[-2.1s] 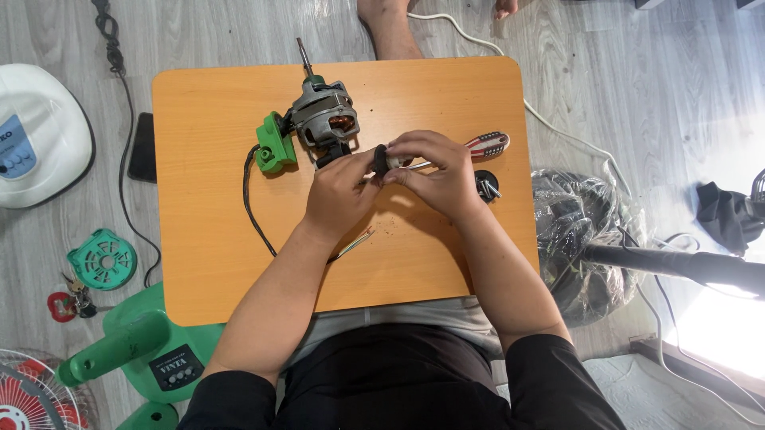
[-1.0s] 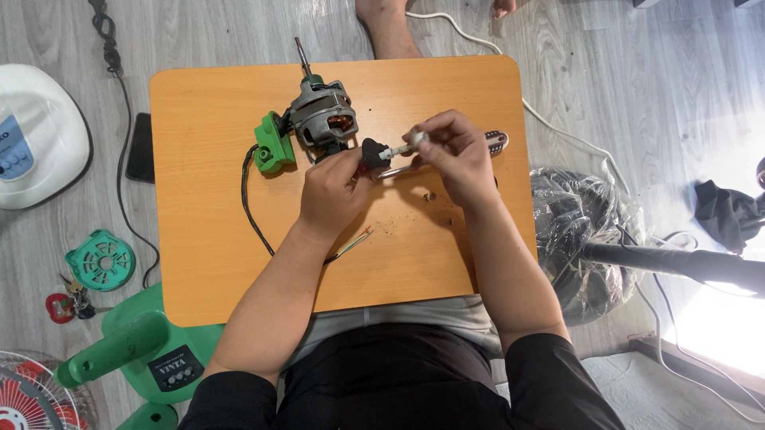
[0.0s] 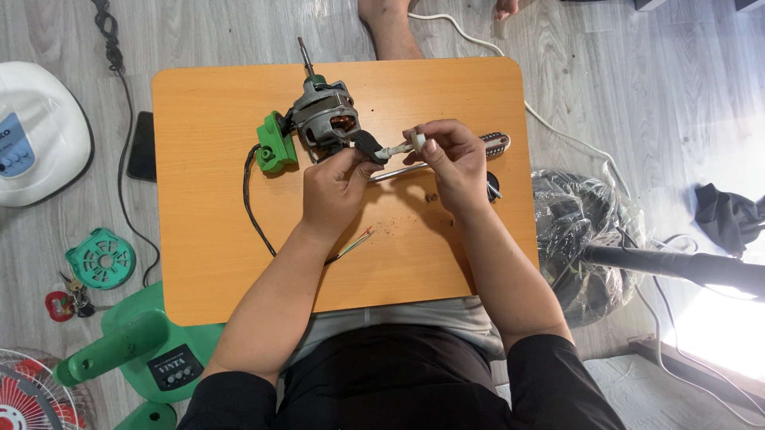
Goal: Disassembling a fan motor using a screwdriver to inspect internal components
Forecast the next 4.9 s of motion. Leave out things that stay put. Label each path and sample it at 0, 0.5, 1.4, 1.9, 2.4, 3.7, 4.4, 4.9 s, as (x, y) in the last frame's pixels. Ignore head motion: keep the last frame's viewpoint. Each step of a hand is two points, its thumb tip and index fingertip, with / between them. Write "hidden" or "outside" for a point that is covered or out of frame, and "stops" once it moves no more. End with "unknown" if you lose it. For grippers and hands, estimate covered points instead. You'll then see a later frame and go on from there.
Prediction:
black plastic gearbox cover: (368, 147) (374, 151) (381, 153) (378, 156) (405, 143) (414, 132) stops
white plastic gear shaft: (409, 143) (398, 156) (395, 156) (395, 156) (432, 124) (444, 116) (443, 135) (443, 135)
left hand: (378, 160)/(375, 165) (386, 164)/(383, 169) (389, 168)/(383, 146) (393, 170)/(375, 144) (387, 166)/(380, 135) (326, 139)/(325, 124) (370, 166)/(323, 91) (347, 175)/(324, 93)
right hand: (430, 139)/(424, 128) (392, 163)/(394, 148) (381, 171)/(388, 145) (393, 158)/(390, 146) (453, 119)/(439, 109) (451, 131)/(445, 123) (643, 352)/(642, 347) (530, 417)/outside

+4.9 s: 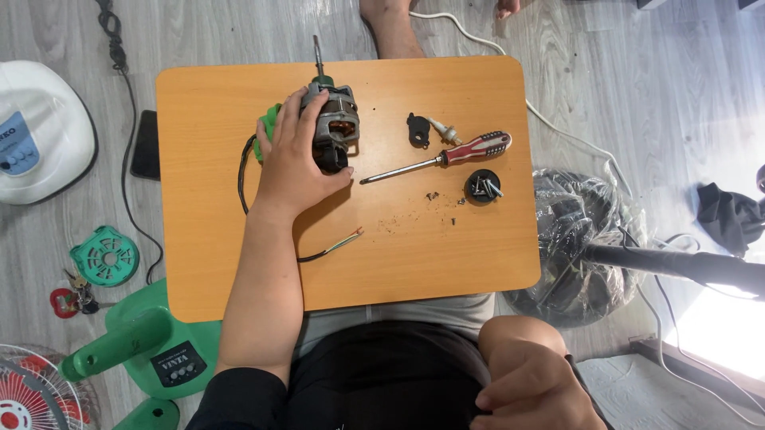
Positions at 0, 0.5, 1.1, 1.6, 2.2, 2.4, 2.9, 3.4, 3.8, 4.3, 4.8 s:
grey fan motor with green bracket and gearbox: (332, 117) (325, 126) (319, 128) (325, 126) stops
left hand: (350, 173)/(328, 91) (309, 182)/(306, 97) (307, 177)/(279, 128) (314, 168)/(294, 152) (296, 168)/(294, 142) (295, 168)/(299, 140) (297, 172)/(298, 147) (290, 168)/(298, 147) (288, 157)/(295, 143) (282, 168)/(291, 145) (276, 153)/(274, 119)
right hand: (530, 411)/outside (486, 398)/(487, 418) (470, 130)/(467, 125) (375, 164)/(366, 134) (324, 150)/(304, 110) (325, 148)/(304, 110) (324, 149)/(303, 112) (320, 147)/(302, 115) (309, 146)/(298, 115) (342, 146)/(305, 111) (341, 142)/(305, 104)

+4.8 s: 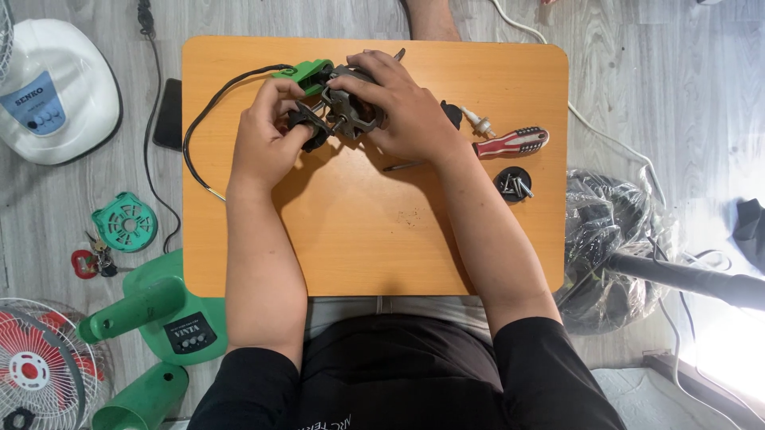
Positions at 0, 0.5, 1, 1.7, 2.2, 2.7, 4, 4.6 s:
grey fan motor with green bracket and gearbox: (351, 102) (355, 92) (355, 88) (358, 74) (359, 69) (357, 73) (370, 87) (418, 88)
left hand: (302, 132)/(302, 96) (326, 151)/(314, 124) (324, 142)/(320, 117) (351, 130)/(324, 67) (360, 155)/(337, 112) (372, 159)/(369, 129) (354, 117)/(295, 69) (364, 40)/(303, 7)
right hand: (369, 125)/(335, 82) (366, 115)/(338, 65) (375, 108)/(350, 52) (375, 76)/(353, 32) (374, 75)/(355, 29) (371, 80)/(351, 34) (381, 98)/(371, 37) (468, 202)/(502, 91)

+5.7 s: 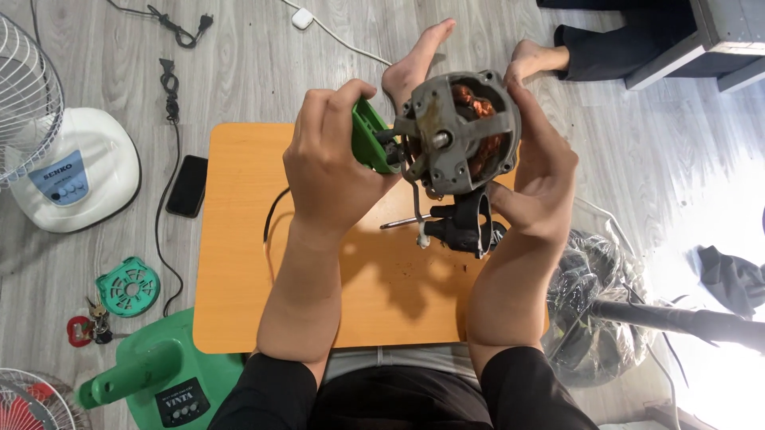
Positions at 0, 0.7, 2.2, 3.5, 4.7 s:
grey fan motor with green bracket and gearbox: (455, 134) (462, 105) (506, 158) (502, 147) (461, 176)
left hand: (415, 135)/(370, 87) (390, 118)/(378, 84) (463, 230)/(431, 106) (449, 190)/(430, 122) (334, 188)/(359, 126)
right hand: (490, 193)/(513, 86) (471, 153)/(513, 80) (533, 218)/(560, 121) (518, 198)/(553, 112) (465, 236)/(500, 157)

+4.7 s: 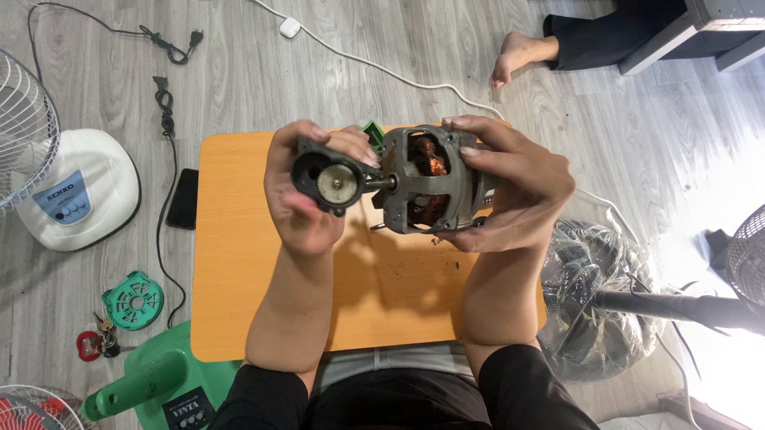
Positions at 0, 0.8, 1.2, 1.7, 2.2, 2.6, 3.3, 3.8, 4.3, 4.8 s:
grey fan motor with green bracket and gearbox: (428, 179) (432, 203) (431, 224) (413, 209) (410, 179) (409, 176) (430, 182) (465, 180) (463, 179) (465, 192)
left hand: (300, 198)/(324, 136) (363, 202)/(347, 138) (352, 237)/(354, 184) (314, 227)/(319, 181) (318, 199)/(320, 151) (364, 212)/(345, 173) (369, 227)/(349, 138) (372, 238)/(354, 178) (370, 201)/(367, 182) (368, 206)/(398, 142)
right hand: (442, 238)/(466, 158) (450, 261)/(463, 181) (445, 275)/(463, 199) (432, 263)/(444, 181) (426, 233)/(438, 149) (423, 228)/(441, 147) (448, 236)/(467, 151) (481, 237)/(516, 145) (479, 236)/(514, 149) (493, 243)/(510, 156)

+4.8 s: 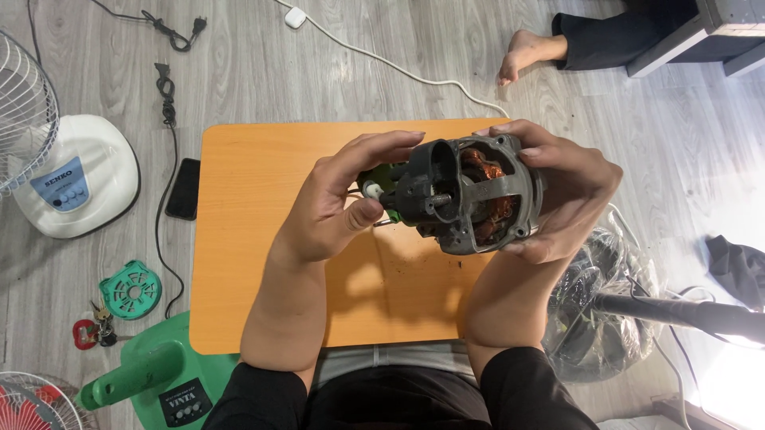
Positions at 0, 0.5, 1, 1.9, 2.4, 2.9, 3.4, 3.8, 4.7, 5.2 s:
grey fan motor with green bracket and gearbox: (480, 193) (478, 189) (478, 174) (451, 200) (444, 207) (422, 198) (432, 239) (428, 164) (231, 104) (420, 107)
left hand: (385, 206)/(415, 141) (383, 196)/(398, 123) (384, 183)/(403, 138) (418, 276)/(428, 149) (410, 270)/(431, 148) (374, 269)/(415, 127) (354, 291)/(448, 186) (391, 243)/(403, 215) (358, 147)/(323, 124) (443, 185)/(342, 115)
right hand: (505, 246)/(527, 159) (499, 245)/(524, 154) (495, 231)/(523, 144) (473, 255)/(484, 171) (464, 267)/(469, 178) (430, 246)/(443, 168) (452, 287)/(450, 214) (454, 209)/(474, 184) outside (428, 196)/(477, 100)

